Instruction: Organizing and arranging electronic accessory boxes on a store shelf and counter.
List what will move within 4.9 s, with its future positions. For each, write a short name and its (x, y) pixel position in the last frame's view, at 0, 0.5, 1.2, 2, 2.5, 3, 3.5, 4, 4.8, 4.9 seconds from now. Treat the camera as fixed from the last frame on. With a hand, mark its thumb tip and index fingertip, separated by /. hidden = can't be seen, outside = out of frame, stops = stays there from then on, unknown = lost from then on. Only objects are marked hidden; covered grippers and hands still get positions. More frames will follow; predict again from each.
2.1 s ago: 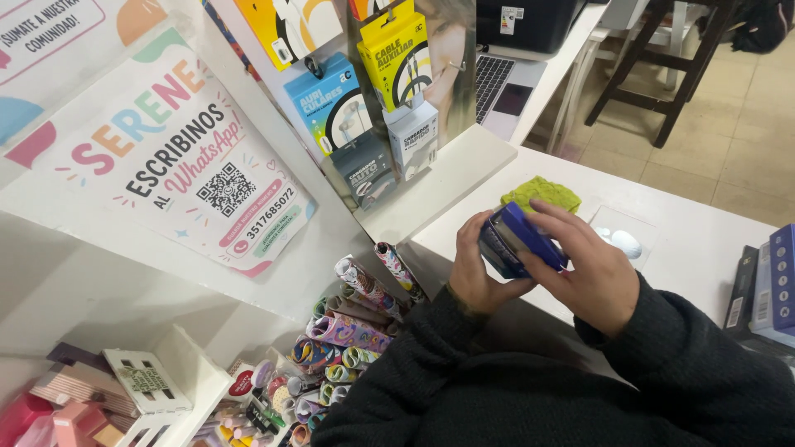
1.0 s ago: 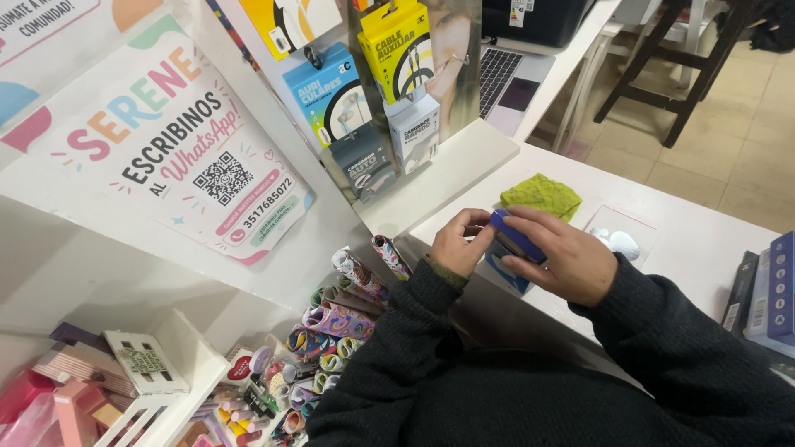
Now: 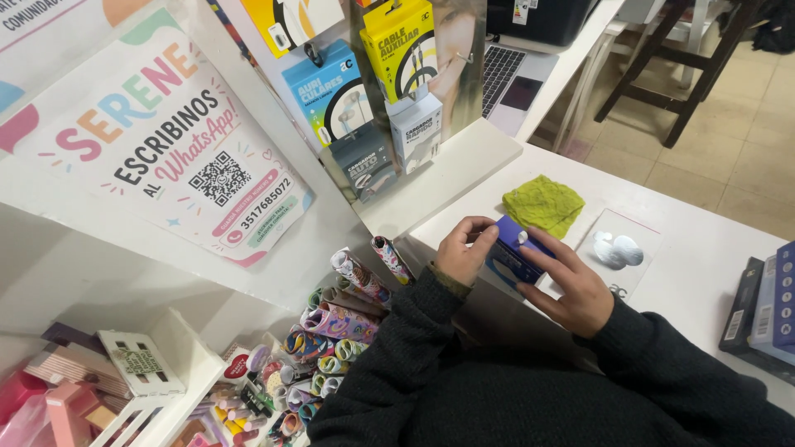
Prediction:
blue Type-C charger box: (514, 255) (510, 255) (489, 154) (490, 99) (475, 99) (467, 101) (463, 91) stops
blue Type-C charger box: (786, 296) (786, 296) (786, 296) (786, 296) (786, 296) (786, 296) (786, 296) outside (646, 201) (607, 189)
left hand: (493, 230)/(493, 224) (508, 257)/(477, 221) (481, 145)/(452, 124) (494, 106)/(455, 100) (505, 157)/(464, 139) (498, 177)/(460, 154) (566, 209)/(559, 182) (722, 304)/(717, 264) (627, 230)/(605, 194) (593, 211)/(569, 178)
right hand: (522, 292)/(522, 247) (523, 295)/(552, 228) (475, 193)/(524, 105) (487, 117)/(517, 48) (460, 128)/(505, 60) (459, 138)/(502, 71) (552, 209)/(566, 181) (748, 316)/outside (605, 275)/(693, 204) (589, 261)/(650, 181)

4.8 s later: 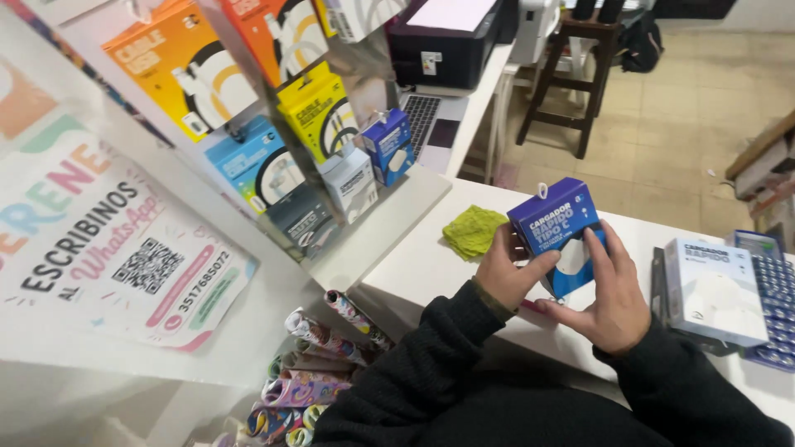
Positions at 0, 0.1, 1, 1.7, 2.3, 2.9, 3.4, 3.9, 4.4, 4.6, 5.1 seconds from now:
blue Type-C charger box: (559, 237) (525, 229) (425, 148) (425, 143) (419, 137) stops
white charger box with loop hanger: (715, 289) (715, 289) (715, 289) (715, 289) (715, 289) (715, 289) (715, 289) (715, 289) (700, 251) (678, 229) (520, 217)
left hand: (554, 258)/(529, 225) (522, 244)/(496, 215) (425, 152)/(402, 147) (416, 142)/(401, 150) (431, 172)/(409, 164) (435, 186)/(401, 182) (481, 199)/(465, 177) (656, 264)/(651, 240) (684, 280)/(674, 264) (648, 244)/(633, 241) (501, 265)/(477, 226)
right hand: (546, 303)/(601, 227) (529, 292)/(562, 211) (411, 112)/(413, 111) (404, 103)/(409, 105) (402, 147)/(430, 93) (417, 160)/(433, 102) (470, 210)/(471, 166) (657, 283)/(663, 253) (705, 296)/(734, 268) (686, 276)/(704, 247) (548, 243)/(562, 205)

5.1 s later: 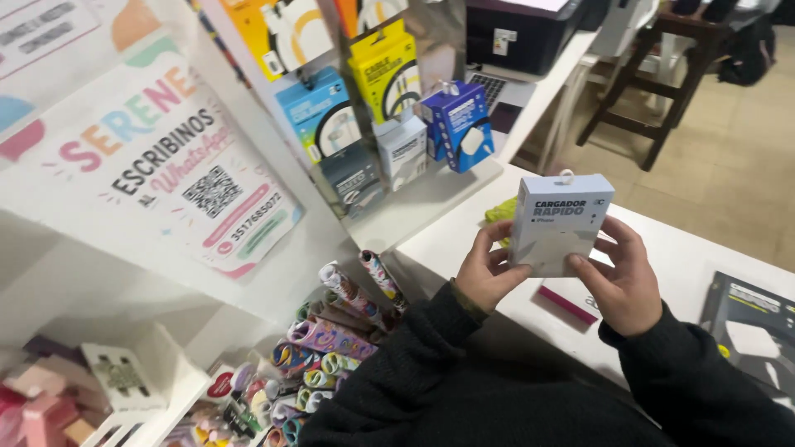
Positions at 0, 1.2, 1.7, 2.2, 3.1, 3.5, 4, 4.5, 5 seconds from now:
white charger box with loop hanger: (558, 225) (424, 156) (418, 158) (420, 158) (440, 201) (402, 228) (399, 238) (380, 252) (372, 241)
white charger box with cable picture: (404, 151) (404, 151) (404, 151) (404, 151) (404, 151) (409, 146) (418, 145) (416, 156) (426, 153)
left hand: (526, 271)/(509, 226) (419, 183)/(407, 171) (424, 195)/(395, 178) (425, 187)/(405, 180) (426, 231)/(424, 219) (396, 266)/(392, 243) (390, 276)/(389, 249) (370, 261)/(372, 236) (349, 232)/(351, 219)
right hand: (583, 259)/(608, 220) (443, 148)/(442, 142) (437, 175)/(440, 149) (440, 177)/(446, 150) (458, 150)/(434, 161) (433, 159)/(416, 169) (443, 156)/(421, 155) (425, 182)/(402, 184) (436, 185)/(437, 174)

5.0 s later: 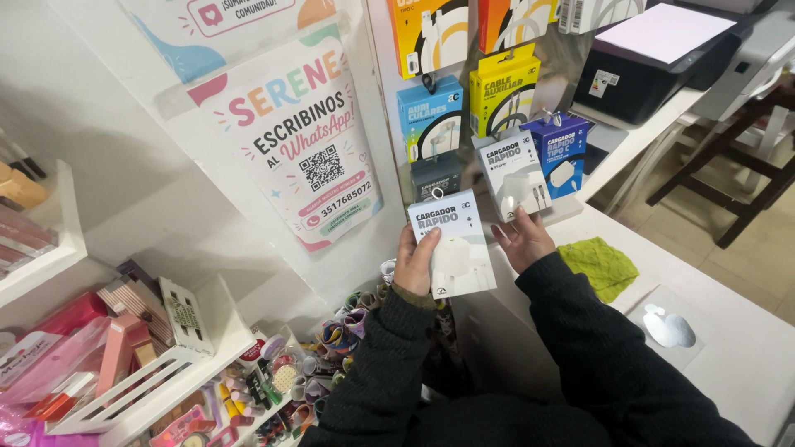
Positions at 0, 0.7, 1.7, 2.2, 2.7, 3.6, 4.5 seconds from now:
white charger box with loop hanger: (452, 245) (467, 245) (469, 246) (470, 243) (468, 241) (516, 175) (474, 178)
white charger box with cable picture: (514, 175) (516, 174) (510, 177) (527, 174) (537, 191) (635, 203) (526, 174)
left hand: (433, 232)/(434, 220) (448, 230)/(448, 219) (451, 230)/(449, 221) (454, 228)/(453, 220) (462, 234)/(448, 220) (502, 157)/(495, 158) (487, 209)/(484, 204)
right hand: (519, 207)/(519, 198) (522, 203)/(510, 202) (520, 208)/(503, 207) (541, 207)/(526, 203) (560, 224)/(542, 223) (655, 248)/(619, 237) (536, 209)/(527, 208)

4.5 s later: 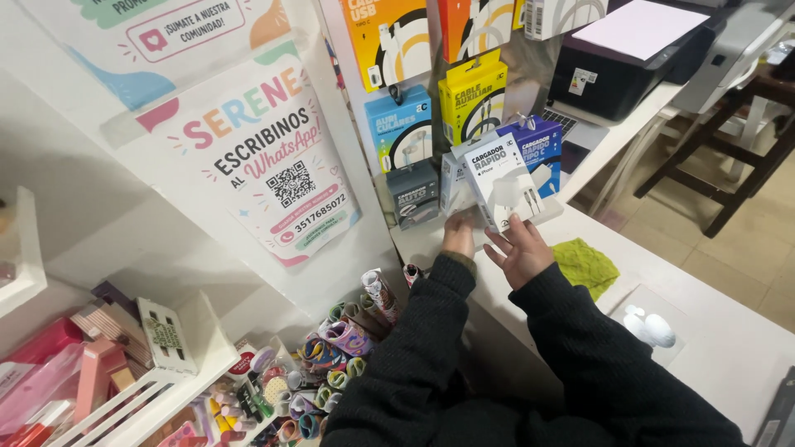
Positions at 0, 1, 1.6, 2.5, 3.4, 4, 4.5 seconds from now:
white charger box with cable picture: (502, 183) (473, 176) (485, 175) stops
black charger box: (781, 416) (781, 416) (781, 416) (781, 416) (690, 256) (607, 178) (599, 90)
left hand: (470, 214)/(467, 209) (475, 213)/(457, 201) (520, 249)/(510, 230) (770, 409)/(746, 373) (671, 311)/(630, 254) (594, 224)/(567, 179) (605, 144)/(565, 101)
right hand: (516, 216)/(507, 214) (490, 219)/(497, 202) (526, 255)/(518, 240) outside (744, 324)/(763, 282) (633, 215)/(636, 184) (638, 109)/(631, 86)

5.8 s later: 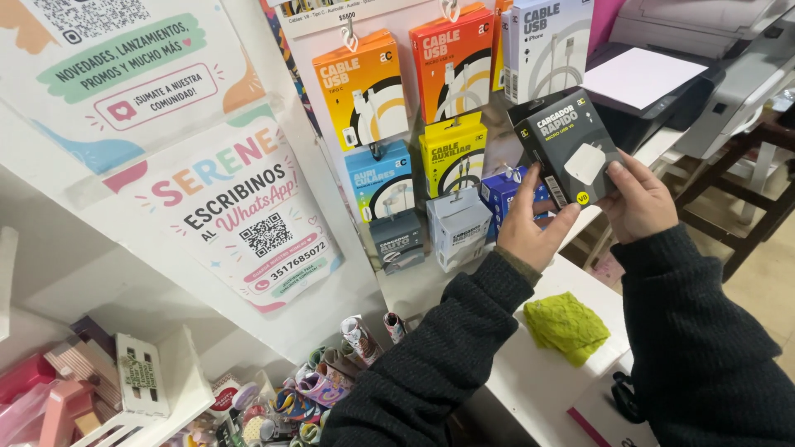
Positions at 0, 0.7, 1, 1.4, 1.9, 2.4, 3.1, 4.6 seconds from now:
black charger box: (570, 150) (591, 131) (600, 123) (598, 118) (598, 131) (583, 138) (585, 129) (525, 155)
left hand: (574, 210)/(533, 164) (582, 207)/(545, 153) (583, 208)/(545, 151) (574, 202)/(542, 156) (535, 111)/(544, 114) (513, 111)/(525, 111) (498, 95)/(511, 100) (511, 229)/(486, 204)
right hand: (618, 165)/(605, 149) (661, 135)/(629, 132) (682, 127)/(625, 130) (683, 129)/(624, 122) (657, 136)/(621, 119) (643, 146)/(610, 121) (659, 141)/(608, 142) (557, 187)/(556, 175)

